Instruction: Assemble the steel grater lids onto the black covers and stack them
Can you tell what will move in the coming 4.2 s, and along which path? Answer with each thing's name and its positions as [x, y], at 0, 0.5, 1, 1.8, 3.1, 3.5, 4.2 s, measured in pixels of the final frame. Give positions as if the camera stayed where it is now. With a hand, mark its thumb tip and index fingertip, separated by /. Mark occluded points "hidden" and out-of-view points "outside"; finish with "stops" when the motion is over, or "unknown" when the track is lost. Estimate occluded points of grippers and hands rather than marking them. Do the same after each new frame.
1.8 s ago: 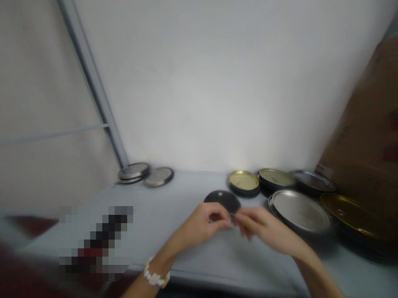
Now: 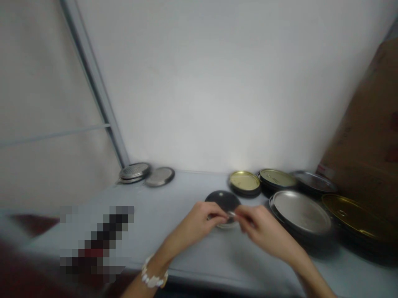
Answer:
left hand: [227, 220]/[232, 223] [228, 211]/[229, 213] [229, 219]/[231, 222] [223, 218]/[225, 220] [222, 219]/[225, 223] [223, 220]/[226, 224] [226, 220]/[228, 222]
right hand: [236, 217]/[239, 230] [231, 217]/[231, 226] [221, 222]/[219, 219] [234, 222]/[232, 226] [233, 220]/[229, 226] [232, 221]/[227, 225] [235, 220]/[230, 226]

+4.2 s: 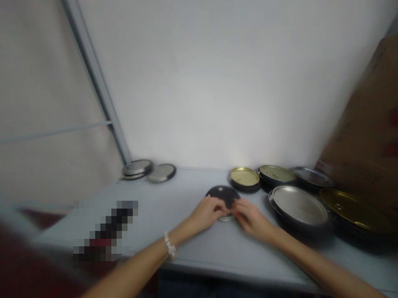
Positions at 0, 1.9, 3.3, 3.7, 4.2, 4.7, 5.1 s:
round steel grater lid with black cover: [223, 201] [163, 168] stops
small gold lid: [245, 176] [245, 176] [232, 181] [209, 181] [209, 186] [226, 238] [226, 238]
black round cover: [247, 188] [247, 188] [238, 195] [239, 195] [245, 183] [242, 184] [241, 183]
right hand: [235, 213]/[231, 219] [242, 206]/[235, 203] [246, 187]/[246, 188] [245, 187]/[244, 187] [239, 193]/[240, 197] [238, 195]/[240, 200] [240, 193]/[239, 194]

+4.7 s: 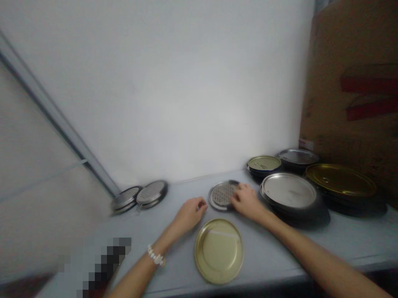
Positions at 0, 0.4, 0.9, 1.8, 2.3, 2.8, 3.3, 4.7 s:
flat perforated steel disc: [222, 195] [223, 195] [223, 195] [221, 238] [221, 245] stops
left hand: [207, 206]/[207, 210] [217, 200]/[216, 199] [215, 199]/[215, 198] [202, 245]/[209, 231] [204, 255]/[212, 228] [203, 253]/[211, 228] [203, 254]/[211, 243] [204, 254]/[209, 245]
right hand: [231, 197]/[234, 203] [233, 195]/[232, 197] [235, 190]/[235, 192] [235, 190]/[236, 190] [234, 191]/[236, 190] [234, 191]/[236, 191] [231, 194]/[232, 188] [235, 235]/[220, 209]

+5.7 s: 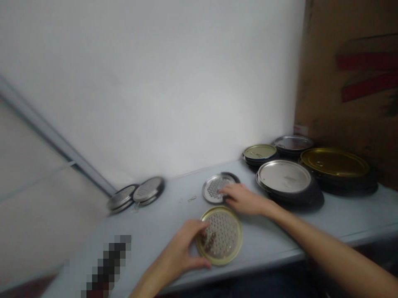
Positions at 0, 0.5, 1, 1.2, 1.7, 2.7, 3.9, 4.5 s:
rimmed steel grater lid: [218, 189] [218, 189] [219, 189] [219, 189] [205, 191] [217, 234] [200, 225] [209, 216]
black round cover: [233, 177] [233, 177] [233, 177] [233, 177] [233, 177] [233, 177] [225, 189] [224, 215]
left hand: [211, 269]/[210, 226] [211, 258]/[209, 248] [198, 216]/[205, 216] [205, 199]/[211, 201] [184, 198]/[183, 195] [199, 220]/[204, 215] [190, 210]/[187, 221] [195, 215]/[195, 207]
right hand: [228, 200]/[218, 195] [229, 193]/[228, 195] [227, 192]/[231, 195] [229, 188]/[230, 190] [225, 185]/[222, 171] [222, 264]/[228, 217] [233, 205]/[234, 195] [234, 235]/[228, 201]

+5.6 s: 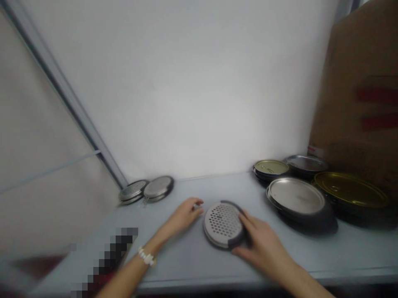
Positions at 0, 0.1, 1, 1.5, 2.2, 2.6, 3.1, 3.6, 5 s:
small wire clip: [199, 202] [199, 202] [199, 209] [196, 209] [208, 198] [217, 195] [224, 190] [227, 185] [223, 188]
left hand: [203, 210]/[204, 204] [197, 204]/[198, 199] [196, 210]/[196, 212] [192, 210]/[191, 212] [209, 199]/[207, 204] [216, 195]/[216, 196] [185, 205]/[186, 207] [221, 182]/[220, 184] [228, 193]/[228, 193]
right hand: [238, 248]/[237, 215] [237, 245]/[236, 212] [219, 193]/[220, 187] [223, 194]/[222, 192] [218, 196]/[217, 192] [216, 194]/[218, 198] [223, 186]/[224, 195] [228, 182]/[225, 188] [223, 187]/[225, 194]

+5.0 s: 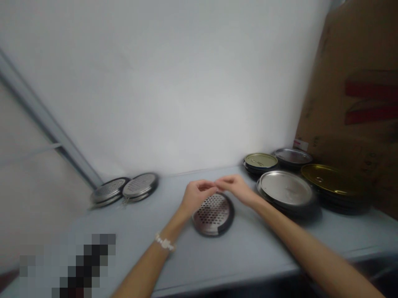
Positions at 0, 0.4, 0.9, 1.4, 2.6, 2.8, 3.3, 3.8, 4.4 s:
left hand: [219, 189]/[219, 188] [216, 188]/[218, 189] [217, 188]/[218, 191] [218, 190]/[220, 190] [214, 191]/[217, 190] [214, 191]/[217, 191] [211, 189]/[213, 188] [210, 192]/[213, 192] [209, 191]/[210, 191]
right hand: [215, 183]/[216, 190] [215, 183]/[214, 187] [215, 186]/[214, 187] [215, 186]/[214, 190] [214, 186]/[214, 191] [214, 186]/[213, 191] [214, 184]/[214, 190] [215, 186]/[211, 185] [216, 191]/[213, 195]

